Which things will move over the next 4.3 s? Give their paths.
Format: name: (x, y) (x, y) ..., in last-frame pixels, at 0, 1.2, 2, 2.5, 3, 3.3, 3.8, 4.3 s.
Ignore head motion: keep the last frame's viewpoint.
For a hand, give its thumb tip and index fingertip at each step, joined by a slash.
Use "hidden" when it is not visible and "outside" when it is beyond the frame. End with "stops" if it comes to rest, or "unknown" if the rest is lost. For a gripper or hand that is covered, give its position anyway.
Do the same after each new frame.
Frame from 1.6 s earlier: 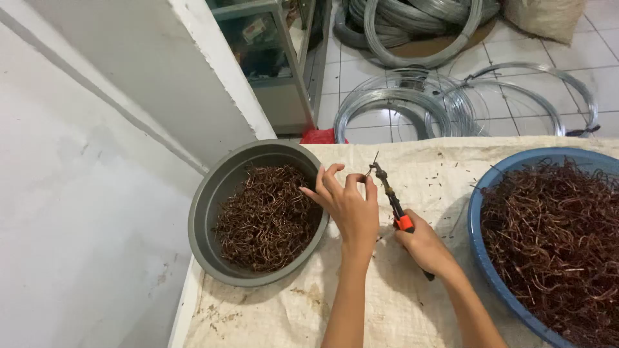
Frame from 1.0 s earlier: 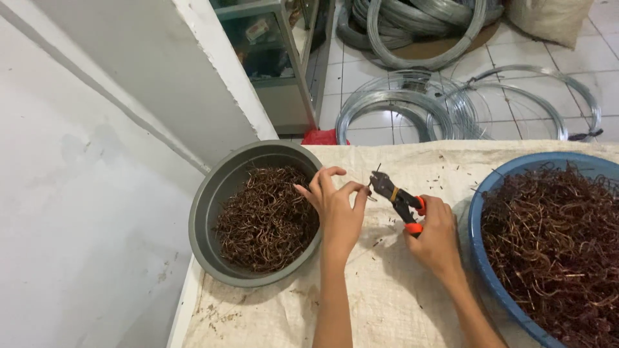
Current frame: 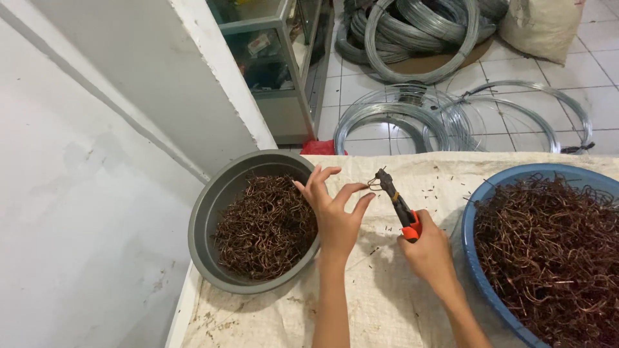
black and orange wire cutters: (401, 208) (385, 226) (393, 224) stops
right hand: (403, 239)/(408, 225) (383, 258)/(384, 257) (391, 253)/(396, 258) (389, 254)/(394, 255) (393, 258)/(396, 257) (396, 261)/(398, 259) (396, 257)/(397, 256) (397, 255)/(396, 253)

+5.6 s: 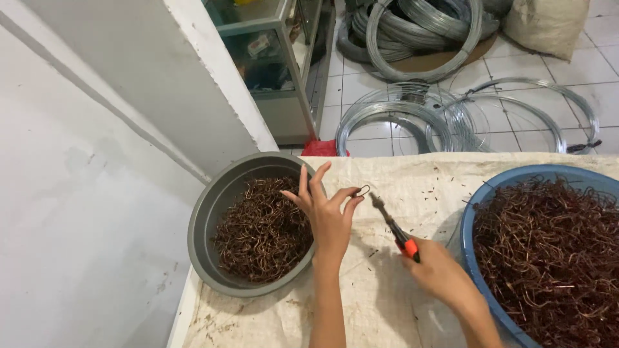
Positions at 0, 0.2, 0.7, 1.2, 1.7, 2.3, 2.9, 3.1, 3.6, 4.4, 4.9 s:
black and orange wire cutters: (399, 234) (394, 243) (394, 225) (388, 224) (387, 228) (390, 228) (392, 232) (393, 231) (387, 233) stops
hooked rusty wire piece: (363, 190) (359, 191) (358, 188) (363, 187) (363, 188) (363, 188) (370, 192) (373, 194) (368, 198) (368, 202) (360, 200)
right hand: (404, 258)/(412, 266) (399, 266)/(404, 272) (395, 250)/(385, 233) (377, 239)/(384, 245) (391, 258)/(393, 253) (399, 264)/(397, 255) (397, 264)/(396, 254) (394, 260)/(395, 254) (393, 268)/(393, 257) (395, 266)/(391, 251) (391, 264)/(389, 250)

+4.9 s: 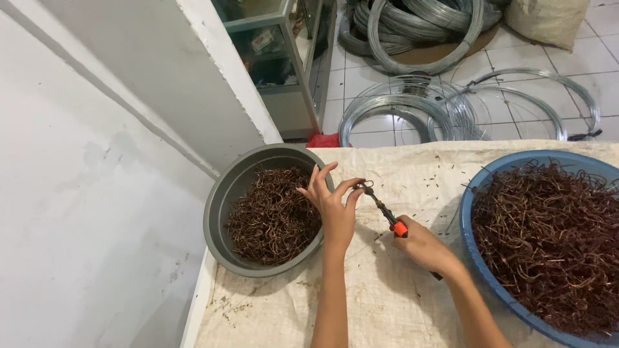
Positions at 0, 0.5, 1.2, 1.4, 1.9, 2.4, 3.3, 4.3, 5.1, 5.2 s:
black and orange wire cutters: (390, 217) (402, 209) (395, 214) (396, 214) (396, 216) (395, 217) (395, 214) stops
hooked rusty wire piece: (366, 184) (383, 185) (378, 183) stops
left hand: (366, 188)/(362, 182) (381, 188)/(380, 183) (375, 186)/(373, 180) (375, 187)/(373, 181) (378, 187)/(376, 181) (376, 186)/(375, 181) (379, 187)/(376, 181) (376, 186)/(374, 178) stops

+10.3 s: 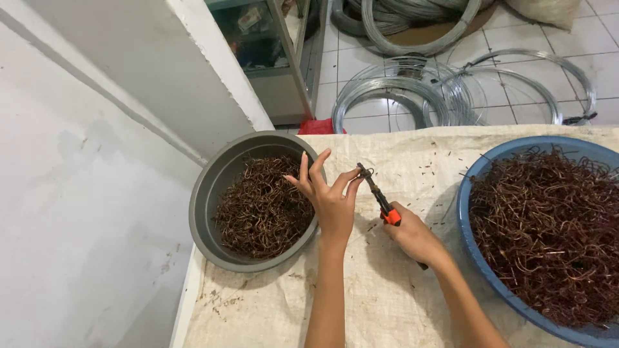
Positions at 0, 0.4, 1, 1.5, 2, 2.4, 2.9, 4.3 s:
black and orange wire cutters: (383, 202) (386, 209) (388, 224) (384, 217) (379, 243) (382, 244) (400, 231) (328, 245)
hooked rusty wire piece: (367, 172) (373, 176) (381, 181) (373, 178) (382, 194) (380, 199) (381, 186) hidden
left hand: (362, 176)/(358, 173) (368, 181)/(363, 176) (378, 185)/(371, 180) (367, 183)/(362, 178) (379, 197)/(375, 195) (375, 199)/(373, 200) (380, 191)/(376, 186) (291, 215)/(284, 210)
right hand: (385, 229)/(384, 221) (388, 236)/(388, 232) (375, 234)/(394, 205) (384, 238)/(391, 239) (377, 258)/(387, 262) (377, 261)/(392, 266) (385, 242)/(376, 241) (348, 256)/(350, 251)

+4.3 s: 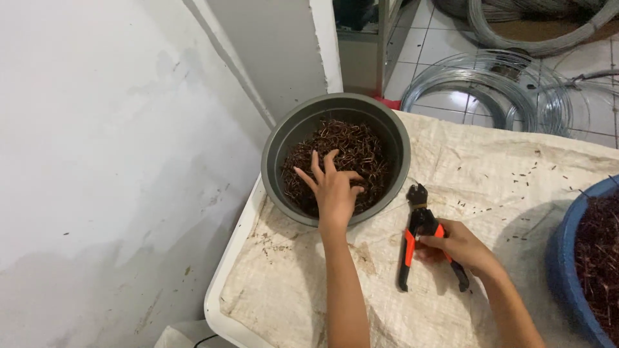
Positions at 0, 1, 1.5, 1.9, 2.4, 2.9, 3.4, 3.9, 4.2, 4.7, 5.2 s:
curved rusty wire piece: hidden hidden hidden (380, 168) (384, 170) (386, 169) (386, 170) (383, 170) (388, 167) (405, 172) (458, 179)
left hand: (367, 184)/(361, 178) (361, 165)/(354, 170) (367, 156)/(358, 165) (366, 163)/(357, 163) (372, 170)/(365, 170) (372, 165)/(367, 171) (374, 163)/(371, 173) (362, 161)/(359, 163) (360, 160)/(356, 162) (402, 180)/(394, 180) (458, 183)/(448, 176)
right hand: (412, 241)/(413, 237) (430, 222)/(439, 209) (383, 181)/(388, 178) (390, 175)/(394, 175) (394, 173)/(400, 174) (394, 173)/(397, 174) (395, 177)/(393, 176) (396, 176)/(399, 173) (398, 170)/(399, 166) (410, 173)/(414, 169) (469, 180)/(468, 184)

